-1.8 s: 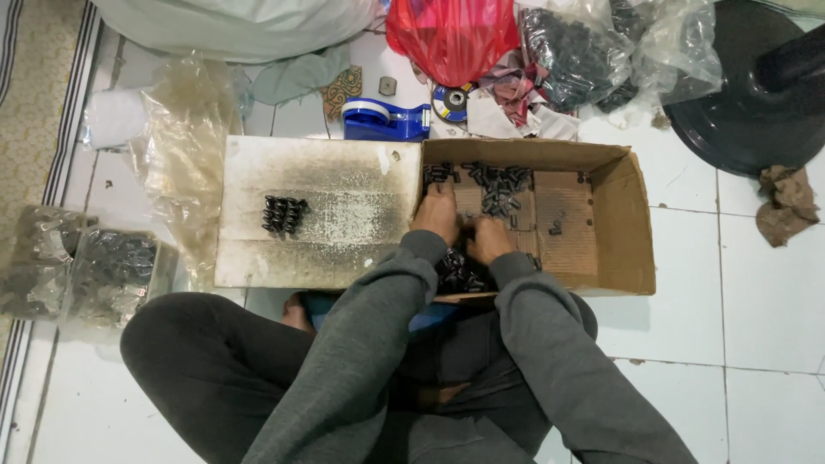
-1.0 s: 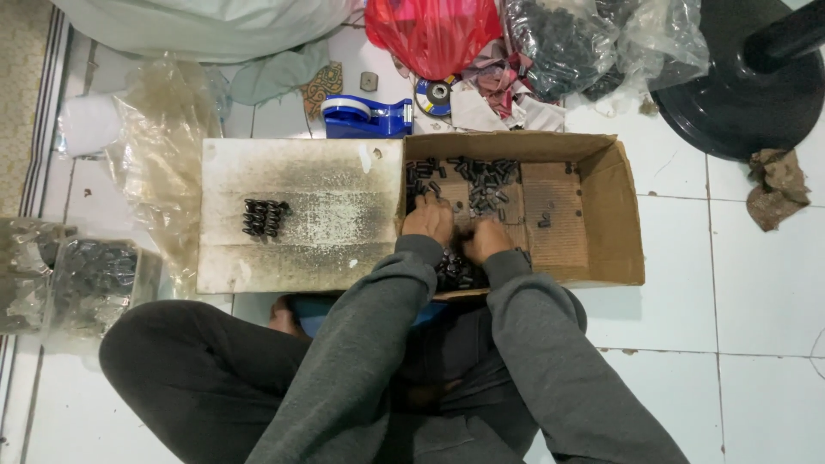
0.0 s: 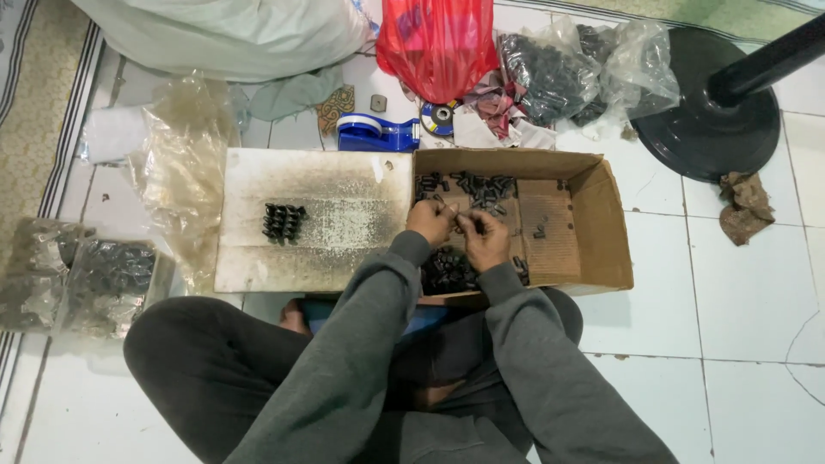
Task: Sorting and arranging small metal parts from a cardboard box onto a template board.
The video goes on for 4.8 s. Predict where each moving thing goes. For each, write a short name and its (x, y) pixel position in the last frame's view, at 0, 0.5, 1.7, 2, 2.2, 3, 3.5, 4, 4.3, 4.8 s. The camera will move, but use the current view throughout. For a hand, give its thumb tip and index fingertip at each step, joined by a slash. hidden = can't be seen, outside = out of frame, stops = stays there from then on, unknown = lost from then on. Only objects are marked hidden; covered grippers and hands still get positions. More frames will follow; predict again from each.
small dark metal part: (460, 215) (453, 211) (349, 257) (339, 253) (340, 256) (318, 227) (313, 225) (308, 225) stops
left hand: (453, 206)/(452, 218) (415, 203)/(424, 193) (345, 256)/(345, 249) (335, 254)/(336, 246) (332, 258)/(336, 249) (330, 260)/(321, 239) (343, 265)/(326, 235) (345, 266)/(328, 233) (352, 267)/(344, 242) (424, 247)/(426, 227)
right hand: (464, 215)/(462, 217) (460, 211)/(461, 208) (365, 252)/(362, 250) (354, 255)/(353, 247) (356, 254)/(355, 250) (326, 228)/(333, 219) (322, 226)/(330, 223) (322, 232)/(329, 224) (400, 217)/(408, 207) (472, 249)/(474, 243)

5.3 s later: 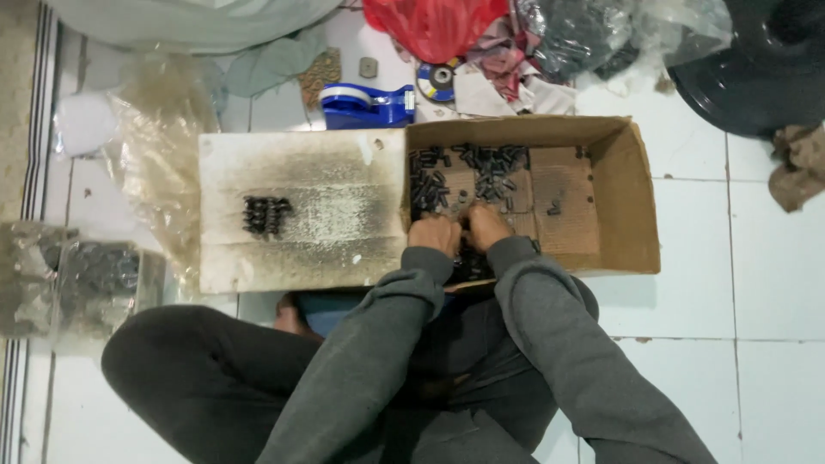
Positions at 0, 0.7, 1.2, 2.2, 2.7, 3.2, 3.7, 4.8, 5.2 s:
small dark metal part: hidden (463, 206) (472, 221) (369, 263) (334, 268) (323, 271) (331, 272) (298, 230) (297, 228)
left hand: (444, 241)/(442, 247) (451, 204)/(452, 197) (431, 229)/(434, 221) (346, 274)/(347, 255) (336, 257)/(334, 258) (331, 262)/(328, 256) (332, 267)/(326, 261) (309, 268)/(306, 260) (319, 262)/(311, 258)
right hand: (462, 235)/(466, 222) (471, 208)/(472, 202) (476, 222)/(479, 217) (384, 263)/(385, 252) (345, 271)/(349, 258) (338, 271)/(342, 263) (350, 270)/(351, 263) (316, 229)/(318, 222) (313, 225)/(316, 221)

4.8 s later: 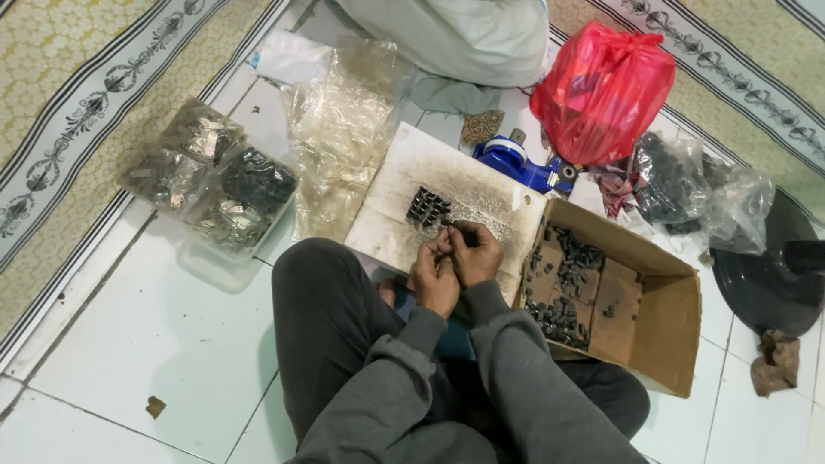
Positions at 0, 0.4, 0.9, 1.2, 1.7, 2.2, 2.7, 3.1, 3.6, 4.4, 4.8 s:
small dark metal part: hidden hidden hidden hidden hidden hidden hidden (579, 273) (552, 279) (506, 286) (492, 274)
left hand: (443, 257)/(448, 250) (445, 256)/(446, 250) (445, 257)/(443, 250) (465, 272)/(464, 260) (539, 290)/(545, 281) (529, 281)/(523, 285) (522, 286)/(508, 280) (567, 295)/(561, 287) (531, 283)/(525, 275) (506, 287)/(503, 281) (484, 279)/(484, 269)
right hand: (452, 229)/(459, 225) (451, 224)/(457, 223) (449, 226)/(455, 224) (524, 249)/(529, 243) (579, 281)/(571, 284) (533, 274)/(531, 267) (530, 279)/(531, 271) (580, 274)/(580, 268) (555, 282)/(557, 278) (512, 293)/(509, 285) (495, 279)/(499, 270)

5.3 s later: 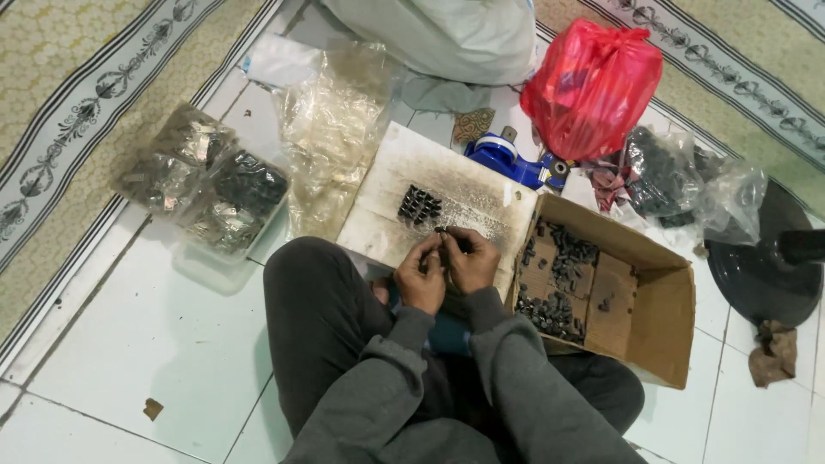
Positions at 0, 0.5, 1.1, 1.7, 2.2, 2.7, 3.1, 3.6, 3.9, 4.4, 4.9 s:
small dark metal part: (440, 229) (434, 223) (435, 223) (429, 213) (429, 213) hidden hidden hidden hidden hidden hidden
left hand: (431, 252)/(436, 241) (430, 266)/(434, 257) (431, 263)/(432, 252) (488, 288)/(498, 278) (536, 278)/(536, 277) (523, 267)/(517, 268) (527, 263)/(526, 258) (527, 264)/(525, 263) (529, 265)/(526, 263) (526, 271)/(524, 269) (570, 261)/(557, 257)
right hand: (446, 235)/(451, 228) (439, 229)/(445, 224) (442, 230)/(443, 221) (577, 267)/(579, 264) (553, 285)/(553, 279) (569, 275)/(569, 277) (555, 272)/(553, 261) (576, 280)/(577, 279) (574, 265)/(587, 265) (560, 290)/(561, 292) (573, 270)/(570, 273)

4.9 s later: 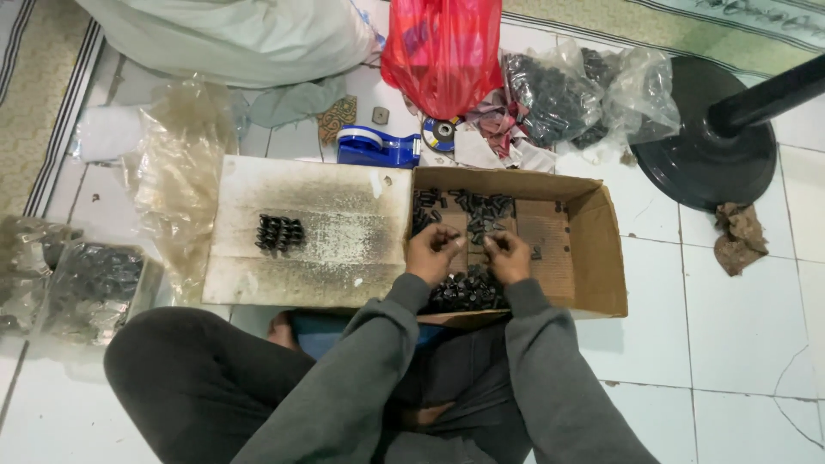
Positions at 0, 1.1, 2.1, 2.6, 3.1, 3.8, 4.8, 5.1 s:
small dark metal part: (460, 238) (377, 275) (359, 280) (330, 271) (305, 257) (303, 251) (303, 251) hidden
left hand: (463, 236)/(453, 235) (379, 284)/(376, 265) (356, 282)/(353, 270) (333, 279)/(330, 271) (307, 281)/(300, 262) (318, 286)/(310, 281) (454, 238)/(454, 224) (483, 263)/(485, 249)
right hand: (486, 238)/(487, 240) (398, 273)/(402, 266) (371, 281)/(371, 261) (335, 272)/(337, 265) (317, 258)/(324, 251) (351, 269)/(359, 269) (497, 253)/(496, 246) (505, 244)/(507, 241)

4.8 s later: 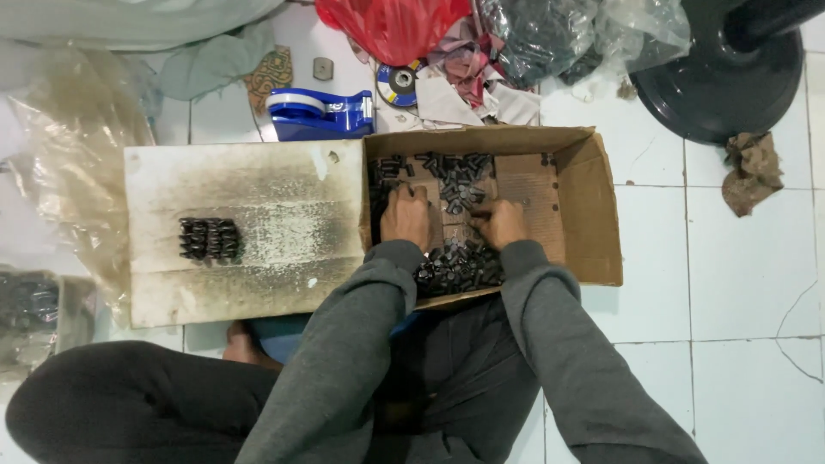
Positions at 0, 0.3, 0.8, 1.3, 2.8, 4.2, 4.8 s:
small dark metal part: hidden hidden hidden hidden (345, 256) (324, 267) (325, 275)
left hand: (418, 212)/(418, 196) (455, 235)/(456, 220) (476, 218)/(474, 219) (429, 236)/(425, 233) (346, 263)/(345, 256) (314, 271)/(316, 258) (316, 278)/(315, 268)
right hand: (474, 218)/(473, 210) (481, 209)/(483, 204) (500, 200)/(503, 194) (473, 204)/(473, 195) (424, 222)/(425, 210) (336, 264)/(336, 253) (339, 273)/(335, 270)

